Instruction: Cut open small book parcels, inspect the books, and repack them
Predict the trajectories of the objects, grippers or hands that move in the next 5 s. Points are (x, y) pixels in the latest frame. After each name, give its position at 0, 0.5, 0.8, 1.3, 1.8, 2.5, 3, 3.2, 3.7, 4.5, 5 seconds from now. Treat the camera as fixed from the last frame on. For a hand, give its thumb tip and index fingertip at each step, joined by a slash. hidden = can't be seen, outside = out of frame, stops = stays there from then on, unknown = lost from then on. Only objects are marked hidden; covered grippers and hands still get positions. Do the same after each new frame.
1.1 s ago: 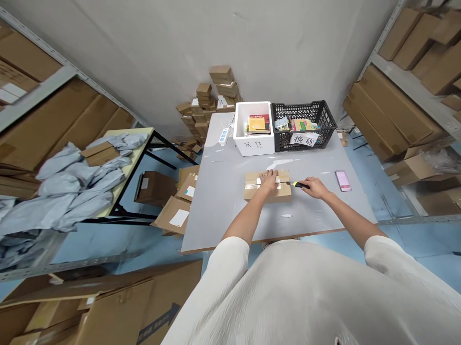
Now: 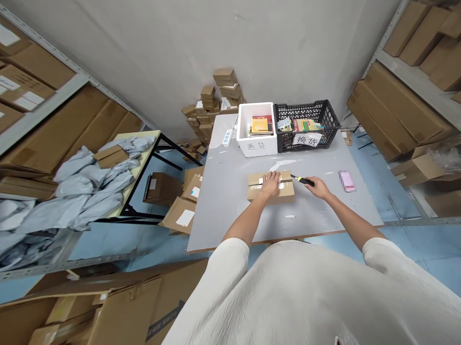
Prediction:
black and yellow utility knife: (305, 180) (288, 174) (283, 176) (288, 185) (289, 169) (289, 181) (297, 181) (298, 182) (300, 186) stops
left hand: (279, 183)/(281, 174) (279, 199)/(276, 184) (269, 197)/(269, 189) (266, 187)/(267, 185) (292, 201)/(284, 181) (271, 200)/(276, 181) (281, 198)/(282, 187) (281, 199)/(282, 186) (280, 199)/(281, 188) (277, 185)/(279, 175) (278, 184)/(280, 172)
right hand: (306, 185)/(303, 179) (289, 179)/(287, 174) (285, 180)/(283, 176) (289, 189)/(288, 186) (289, 173)/(290, 171) (288, 186)/(290, 184) (297, 183)/(299, 184) (300, 185)/(300, 185) (297, 188)/(301, 191) (301, 189)/(298, 185) (301, 190)/(297, 185)

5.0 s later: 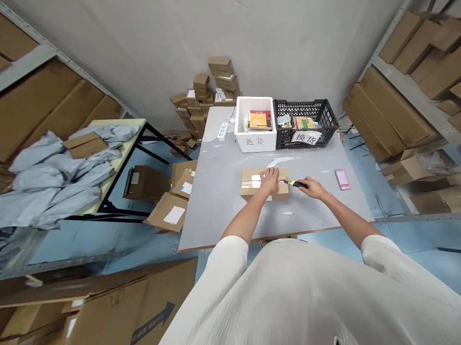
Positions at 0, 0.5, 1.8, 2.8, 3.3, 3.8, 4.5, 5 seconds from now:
small taped cardboard box: (264, 183) (265, 183) (265, 183) (284, 193) (289, 191) (287, 187) (290, 191) (289, 183)
black and yellow utility knife: (298, 184) (298, 184) (300, 181) (308, 176) (310, 176) (309, 180) (315, 173) (310, 172)
left hand: (277, 180)/(279, 168) (278, 179)/(278, 170) (274, 183)/(271, 172) (278, 191)/(271, 182) (274, 183)/(268, 174) (280, 203)/(268, 179) (277, 193)/(270, 181) (271, 185)/(268, 173)
right hand: (300, 188)/(296, 182) (300, 187)/(296, 181) (298, 185)/(298, 181) (308, 178)/(308, 178) (310, 178)/(310, 178) (308, 183)/(309, 184) (314, 173)/(315, 176) (310, 173)/(309, 173)

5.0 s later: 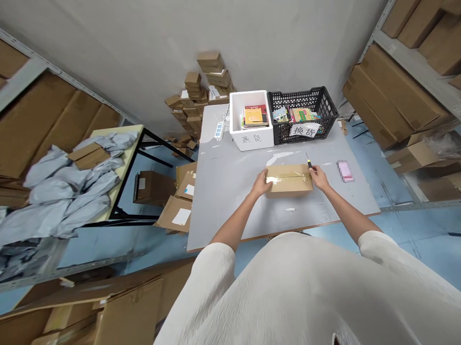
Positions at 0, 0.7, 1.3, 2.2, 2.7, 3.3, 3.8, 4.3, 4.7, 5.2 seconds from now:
black and yellow utility knife: (310, 166) (283, 179) (281, 177) (281, 178) (290, 176) (321, 172) (320, 173) (318, 173) (322, 178) (329, 186)
left hand: (271, 182)/(267, 170) (272, 184)/(269, 172) (274, 183)/(271, 171) (272, 185)/(271, 167) (271, 185)/(272, 170) (270, 185)/(274, 172) (296, 193)/(297, 179) stops
right hand: (309, 168)/(310, 168) (286, 180)/(283, 179) (283, 178)/(282, 178) (286, 179)/(285, 180) (293, 177)/(293, 179) (324, 173)/(322, 174) (324, 174)/(321, 174) (322, 174)/(318, 174) (322, 180)/(322, 183) (325, 186)/(327, 190)

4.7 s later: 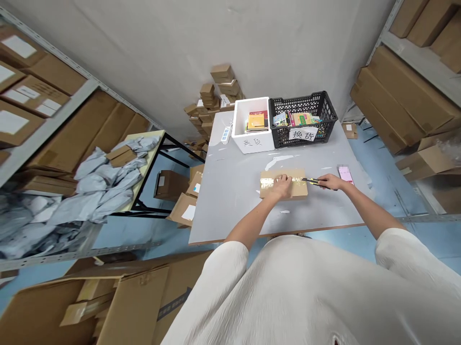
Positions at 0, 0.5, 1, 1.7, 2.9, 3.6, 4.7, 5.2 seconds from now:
small taped cardboard box: (284, 184) (284, 184) (284, 182) (284, 182) (283, 183) (278, 182) (267, 180) (262, 179)
black and yellow utility knife: (317, 182) (323, 190) (324, 183) (319, 184) (289, 170) (293, 175) (290, 175) (290, 179)
left hand: (289, 198)/(291, 183) (290, 197)/(291, 181) (293, 183)/(291, 177) (291, 180)/(294, 169) (281, 192)/(283, 181) (264, 187)/(267, 181) (267, 198)/(276, 177) (276, 194)/(276, 179)
right hand: (316, 184)/(318, 187) (318, 191)/(321, 194) (322, 182)/(322, 185) (320, 187)/(315, 181) (291, 174)/(290, 170) (294, 181)/(296, 177) (287, 175)/(291, 174) (286, 178)/(289, 179)

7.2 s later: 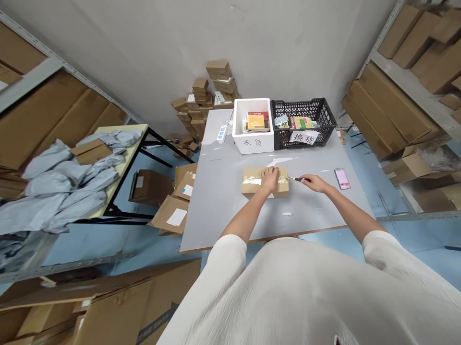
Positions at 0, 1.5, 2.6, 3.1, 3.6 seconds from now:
black and yellow utility knife: (302, 179) (298, 177) (311, 181) (312, 187) (298, 193)
left hand: (275, 178)/(279, 170) (277, 179)/(278, 170) (276, 188)/(276, 179) (274, 186)/(276, 178) (254, 187)/(248, 178)
right hand: (301, 180)/(299, 181) (299, 183)/(296, 178) (308, 191)/(310, 190) (303, 182)/(303, 180) (286, 181)/(284, 174)

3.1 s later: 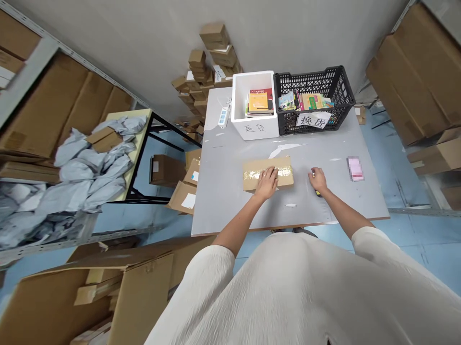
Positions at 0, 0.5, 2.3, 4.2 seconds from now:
black and yellow utility knife: (316, 185) (296, 199) stops
left hand: (276, 179)/(279, 169) (255, 178)/(249, 168) (251, 186)/(253, 189) (256, 190)/(254, 163)
right hand: (309, 172)/(310, 170) (290, 172)/(287, 164) unknown

